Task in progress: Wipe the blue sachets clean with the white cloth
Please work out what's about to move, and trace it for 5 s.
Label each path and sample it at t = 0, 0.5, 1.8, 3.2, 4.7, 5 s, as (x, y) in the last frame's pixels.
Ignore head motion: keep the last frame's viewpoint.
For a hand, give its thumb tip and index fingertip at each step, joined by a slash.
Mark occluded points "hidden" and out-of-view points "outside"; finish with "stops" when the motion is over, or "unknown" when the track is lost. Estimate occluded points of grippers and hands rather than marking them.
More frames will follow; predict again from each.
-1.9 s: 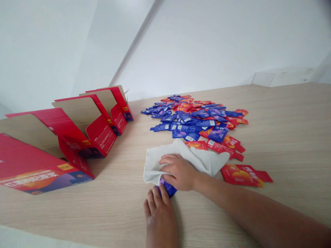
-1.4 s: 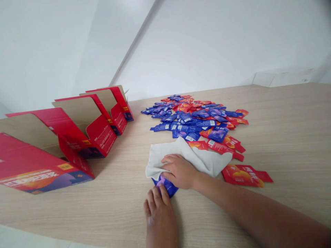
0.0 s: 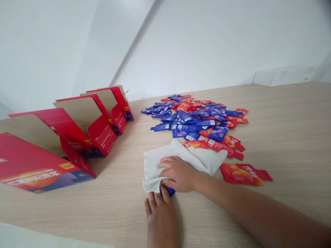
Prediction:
white cloth: (180, 162) (180, 162) (180, 161) (185, 155) (182, 159) (182, 159)
right hand: (162, 182)/(161, 179) (162, 184)/(161, 180) (161, 182)/(165, 180) (163, 171)/(166, 170) (161, 179)/(163, 178) (161, 179)/(163, 178)

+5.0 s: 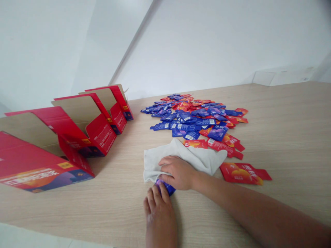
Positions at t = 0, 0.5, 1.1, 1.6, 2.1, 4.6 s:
right hand: (160, 179)/(162, 177) (160, 178)/(162, 177) (160, 178)/(163, 177) (160, 173)/(162, 171) (161, 175)/(162, 174) (164, 172)/(147, 177)

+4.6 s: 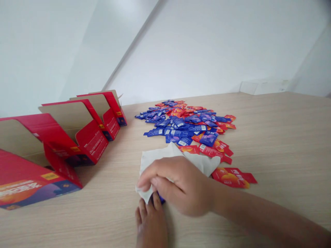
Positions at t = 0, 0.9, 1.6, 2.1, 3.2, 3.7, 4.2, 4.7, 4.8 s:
white cloth: (175, 164) (176, 166) (181, 162) (181, 162) (182, 163) (183, 161) stops
right hand: (155, 180)/(138, 186) (156, 183)/(153, 185) (159, 176)/(153, 177) (159, 176)/(155, 178) (159, 182)/(154, 181) (160, 180)/(157, 181) (161, 177)/(159, 178) stops

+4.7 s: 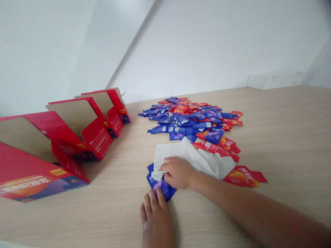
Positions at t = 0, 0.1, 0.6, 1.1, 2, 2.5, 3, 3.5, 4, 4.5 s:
right hand: (165, 175)/(164, 176) (165, 175)/(163, 175) (165, 174)/(165, 175) (164, 178)/(163, 179) (165, 174)/(162, 174) (165, 175)/(162, 176) (165, 179)/(161, 180) (164, 184)/(159, 185) (164, 175)/(160, 175) (165, 174)/(161, 175)

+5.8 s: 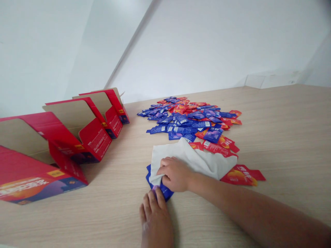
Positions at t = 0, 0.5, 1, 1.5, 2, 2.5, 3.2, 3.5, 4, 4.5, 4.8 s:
white cloth: (189, 158) (187, 160) (191, 156) (192, 156) (186, 159) (182, 163) (183, 161) (187, 156) (184, 159) (181, 162) (183, 157)
right hand: (163, 178)/(161, 178) (164, 182)/(160, 183) (164, 174)/(161, 175) (164, 173)/(162, 174) (161, 180)/(160, 180) (160, 186)/(156, 185) (161, 186)/(158, 185) (161, 175)/(159, 174) (160, 182)/(158, 181) (159, 188)/(155, 186) (160, 176)/(157, 176)

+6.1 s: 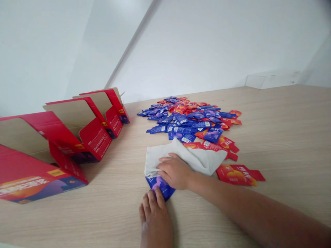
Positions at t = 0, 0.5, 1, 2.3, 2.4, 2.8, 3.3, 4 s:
white cloth: (182, 156) (179, 159) (177, 161) (175, 165) (175, 163) (178, 160) stops
right hand: (158, 173)/(158, 174) (157, 178)/(158, 178) (157, 182)/(157, 183) (157, 187)/(157, 187) (157, 185)/(158, 185) (157, 179)/(157, 179) stops

